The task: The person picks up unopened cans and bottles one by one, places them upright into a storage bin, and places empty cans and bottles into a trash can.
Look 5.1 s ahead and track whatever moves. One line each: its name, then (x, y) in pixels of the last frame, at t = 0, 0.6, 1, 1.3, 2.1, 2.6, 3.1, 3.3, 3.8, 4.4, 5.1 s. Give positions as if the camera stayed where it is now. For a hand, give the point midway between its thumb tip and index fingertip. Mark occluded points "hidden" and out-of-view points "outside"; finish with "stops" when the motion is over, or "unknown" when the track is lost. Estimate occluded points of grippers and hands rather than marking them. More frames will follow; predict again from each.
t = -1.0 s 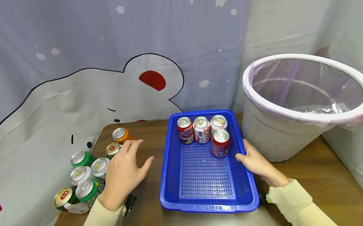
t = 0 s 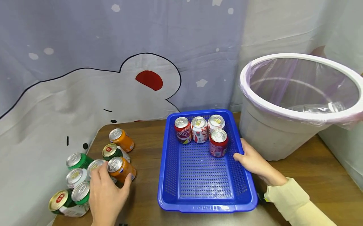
orange soda can: (121, 169) (123, 169) (128, 168) (131, 167) (133, 165) (139, 156) (157, 146) (168, 143) (188, 141) (201, 146) (202, 144)
left hand: (119, 167) (120, 166) (126, 165) (129, 164) (132, 162) (139, 153) (157, 143) (167, 141) (188, 139) (200, 144) (201, 142)

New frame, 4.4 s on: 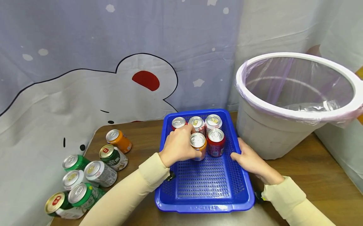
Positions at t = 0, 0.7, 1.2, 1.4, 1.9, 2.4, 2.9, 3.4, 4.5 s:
left hand: (197, 144) (198, 142) (197, 140) (197, 140) (197, 140) (196, 140) (189, 134) (164, 126) (119, 126)

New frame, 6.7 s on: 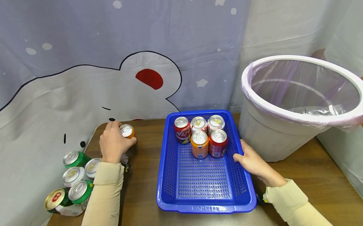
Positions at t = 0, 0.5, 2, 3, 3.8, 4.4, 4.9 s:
orange soda can: (128, 134) (132, 130) (175, 140) (182, 144) stops
left hand: (128, 132) (134, 128) (174, 137) (183, 141) stops

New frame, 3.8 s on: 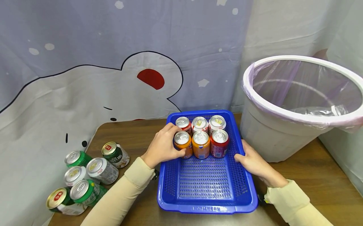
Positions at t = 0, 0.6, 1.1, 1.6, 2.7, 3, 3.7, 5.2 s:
green and white can with gold top: (116, 154) (116, 154) (116, 154) (116, 154) (116, 154) (116, 154) (121, 153) (126, 150)
left hand: (184, 140) (184, 140) (183, 140) (172, 136) (130, 141) (126, 143) (118, 147) (126, 148)

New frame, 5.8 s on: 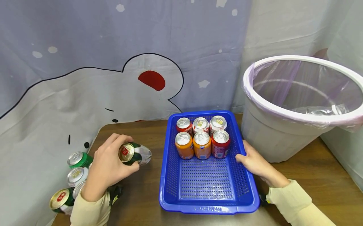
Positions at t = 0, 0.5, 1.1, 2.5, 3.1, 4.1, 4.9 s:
green and white can with gold top: (134, 154) (146, 158) (172, 161) (214, 171) (221, 168) (225, 165) (225, 164)
left hand: (135, 151) (148, 155) (174, 159) (216, 170) (220, 166) (225, 158) (225, 159)

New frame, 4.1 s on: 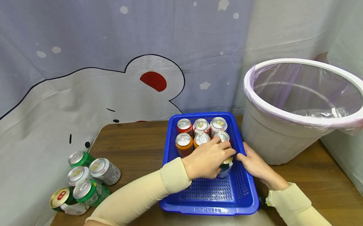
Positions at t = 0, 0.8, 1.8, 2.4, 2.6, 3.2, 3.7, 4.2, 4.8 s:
silver can: (105, 171) (105, 171) (105, 171) (105, 171) (105, 171) (105, 171) (105, 171) (111, 172) (113, 173)
left hand: (225, 159) (225, 160) (189, 145) (154, 144) (147, 146) (133, 157) (121, 162) (112, 167) (115, 168)

